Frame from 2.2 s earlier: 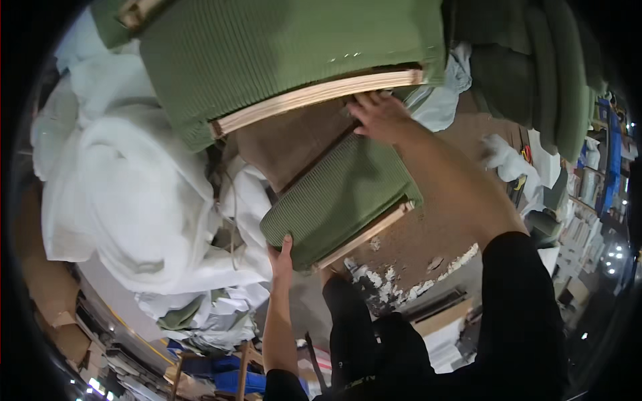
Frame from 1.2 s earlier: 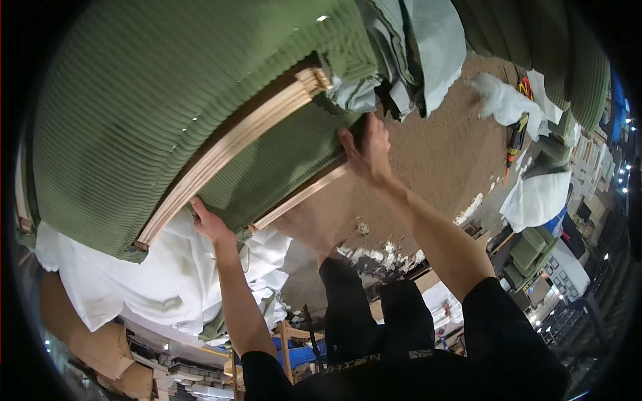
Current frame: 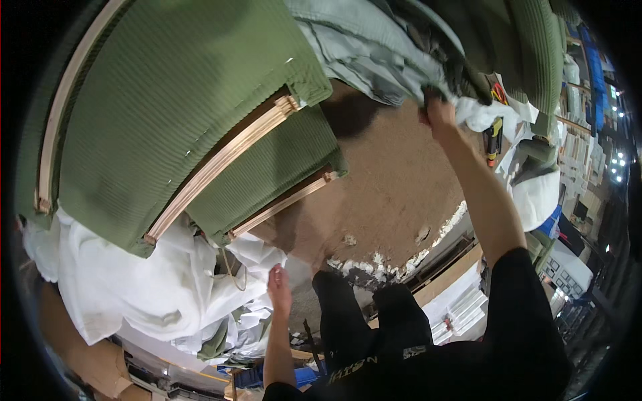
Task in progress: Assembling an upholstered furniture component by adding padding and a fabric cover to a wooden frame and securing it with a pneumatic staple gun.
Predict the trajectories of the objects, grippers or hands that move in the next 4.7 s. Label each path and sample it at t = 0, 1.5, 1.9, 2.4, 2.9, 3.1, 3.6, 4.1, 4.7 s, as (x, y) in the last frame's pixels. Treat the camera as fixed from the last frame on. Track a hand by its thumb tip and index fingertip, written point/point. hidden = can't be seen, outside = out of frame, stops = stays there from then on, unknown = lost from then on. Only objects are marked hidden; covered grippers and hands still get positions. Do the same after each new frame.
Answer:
wooden frame with white foam: hidden (537, 67) (537, 67) (537, 67) (537, 67) (537, 67) (537, 67) (534, 78) (545, 86)
wooden frame with white foam: hidden hidden hidden hidden hidden hidden hidden (538, 65) (553, 68)
left hand: (293, 258)/(293, 253) (485, 383)/(489, 369) (344, 321)/(338, 315) (390, 313)/(383, 310) (452, 321)/(447, 315) (461, 313)/(457, 307) (470, 282)/(464, 274) (523, 104)/(506, 85) (544, 60)/(530, 56)
right hand: (462, 83)/(458, 90) (455, 302)/(451, 295) (423, 324)/(418, 320) (407, 347)/(404, 345) (436, 328)/(433, 325) (457, 318)/(454, 315) (491, 263)/(486, 260) (546, 117)/(534, 119) (556, 121)/(545, 117)

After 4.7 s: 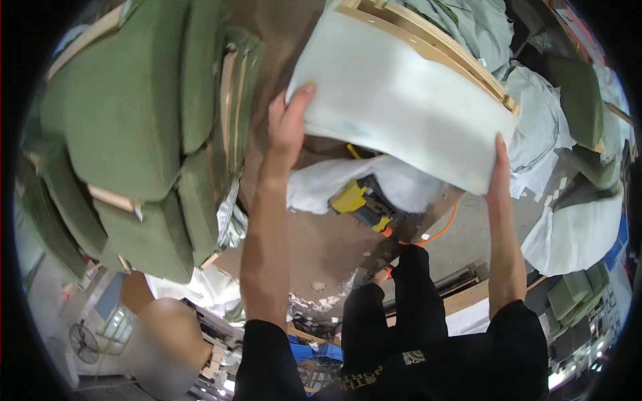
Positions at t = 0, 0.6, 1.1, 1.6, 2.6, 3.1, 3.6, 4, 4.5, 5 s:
wooden frame with white foam: (401, 100) (313, 317) (308, 284) (307, 292) stops
wooden frame with white foam: (441, 35) (293, 280) (270, 278) stops
white batting sheet: (361, 180) (361, 180) (361, 180) (346, 167) outside outside (420, 399) (404, 394) (396, 390) (402, 394)
left hand: (307, 91)/(312, 89) (319, 334)/(317, 326) (317, 309)/(306, 308) (355, 326)/(352, 318) (319, 382)/(303, 392) (365, 388)/(366, 381) (381, 388)/(380, 383) (357, 388)/(355, 386) (347, 383)/(347, 383) (338, 377)/(338, 374)
right hand: (499, 138)/(481, 132) (367, 290)/(370, 269) (339, 224)/(354, 203) (362, 148)/(366, 152) outside outside outside outside/(430, 397) outside/(405, 394) outside/(441, 397)

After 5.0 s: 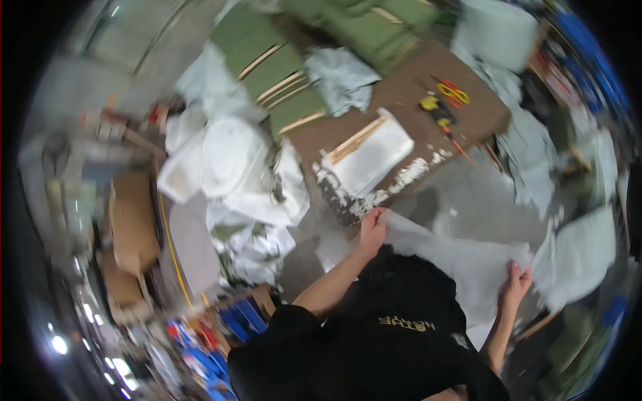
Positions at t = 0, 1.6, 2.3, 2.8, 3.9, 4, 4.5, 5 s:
white batting sheet: (459, 266) (401, 181) (385, 169) (370, 163) (367, 154) (364, 154) (359, 158) (358, 160)
left hand: (384, 217)/(385, 212) (347, 213)/(346, 214) (335, 192)/(343, 200) (324, 192)/(330, 203) (403, 147)/(396, 128) (403, 147)/(395, 128) (385, 149)/(380, 129) (366, 164)/(362, 146)
right hand: (511, 264)/(512, 255) (442, 160)/(441, 159) (446, 128)/(446, 132) (426, 126)/(433, 136) (397, 158)/(393, 162) (395, 158)/(389, 162) (371, 200)/(381, 189) (354, 186)/(357, 183)

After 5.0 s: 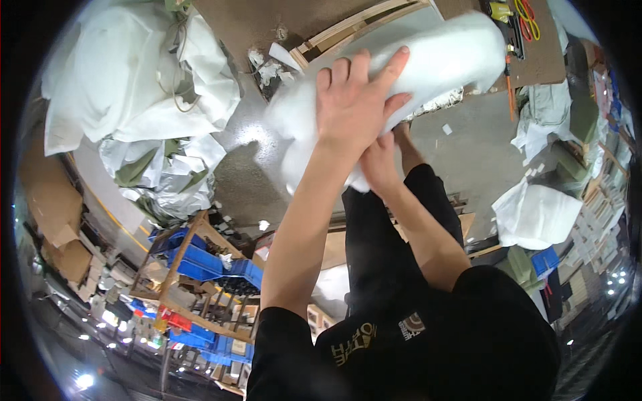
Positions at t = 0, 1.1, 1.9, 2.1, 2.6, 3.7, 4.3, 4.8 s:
wooden frame with white foam: (386, 85) (391, 82) (384, 59) (411, 60) (407, 76) (548, 263) stops
white batting sheet: (386, 85) (390, 70) (385, 74) (401, 86) (398, 119) hidden (496, 201) (496, 201)
scrap of white batting: hidden hidden (516, 97) (546, 61) outside stops
green corduroy cover with pale lining: hidden hidden hidden hidden outside (447, 141) (413, 41) outside
left hand: (401, 97)/(406, 56) (348, 106)/(338, 61) (355, 118)/(326, 68) (376, 119)/(339, 70) (449, 127)/(434, 78) (447, 139)/(433, 118) unknown
right hand: (357, 126)/(359, 112) (291, 141)/(304, 108) (542, 86)/(547, 94) (570, 38)/(580, 48) outside (472, 125)/(486, 119) unknown

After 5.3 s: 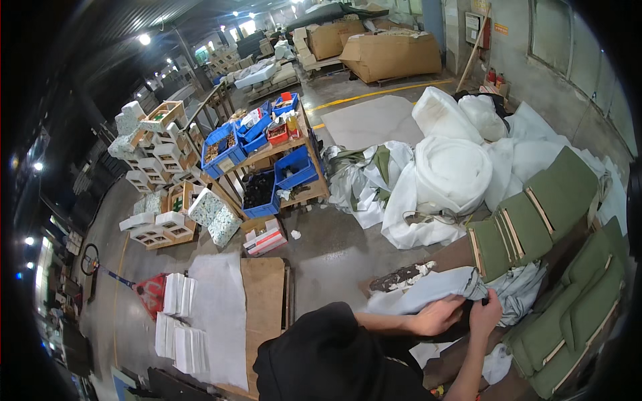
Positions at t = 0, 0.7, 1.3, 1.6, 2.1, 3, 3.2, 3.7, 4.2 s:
wooden frame with white foam: (422, 348) (422, 348) (422, 348) (422, 348) (422, 348) (406, 332) (410, 326) (406, 309) (407, 316)
white batting sheet: (409, 345) (409, 345) (409, 345) (409, 345) (409, 345) (405, 325) (411, 314) hidden hidden
green corduroy cover with pale lining: (436, 293) (506, 283) (519, 300) (498, 277) (459, 287) (382, 347) (398, 332) (412, 324) (414, 316)
left hand: (458, 314)/(466, 297) (499, 307)/(506, 297) (486, 307)/(490, 295) (436, 302)/(444, 290) (453, 275)/(457, 262) (383, 322)/(384, 320) (389, 315)/(391, 306) (402, 316)/(400, 305) (407, 279)/(413, 284)
right hand: (478, 297)/(484, 291) (428, 318)/(436, 308) (505, 353)/(512, 342) (528, 321)/(534, 317) (490, 312)/(497, 310) (384, 351)/(390, 347) (387, 329)/(393, 323) (406, 301)/(409, 299) (418, 301)/(425, 290)

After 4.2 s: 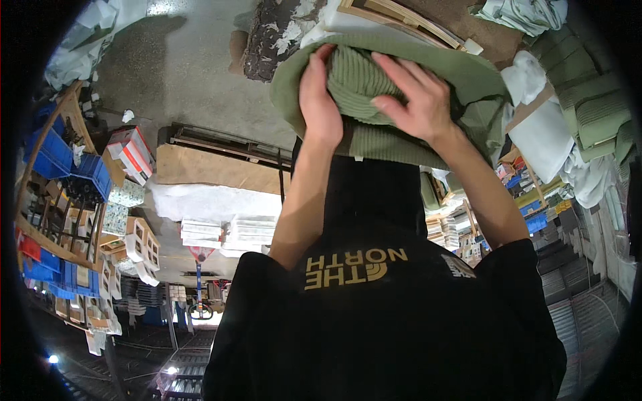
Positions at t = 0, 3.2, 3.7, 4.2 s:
wooden frame with white foam: (366, 90) hidden (408, 86) (373, 96)
green corduroy cover with pale lining: (386, 98) hidden (456, 130) (412, 133)
right hand: (381, 93)/(380, 58) (483, 189)/(509, 163) (468, 145)/(472, 138) (451, 134)/(447, 130)

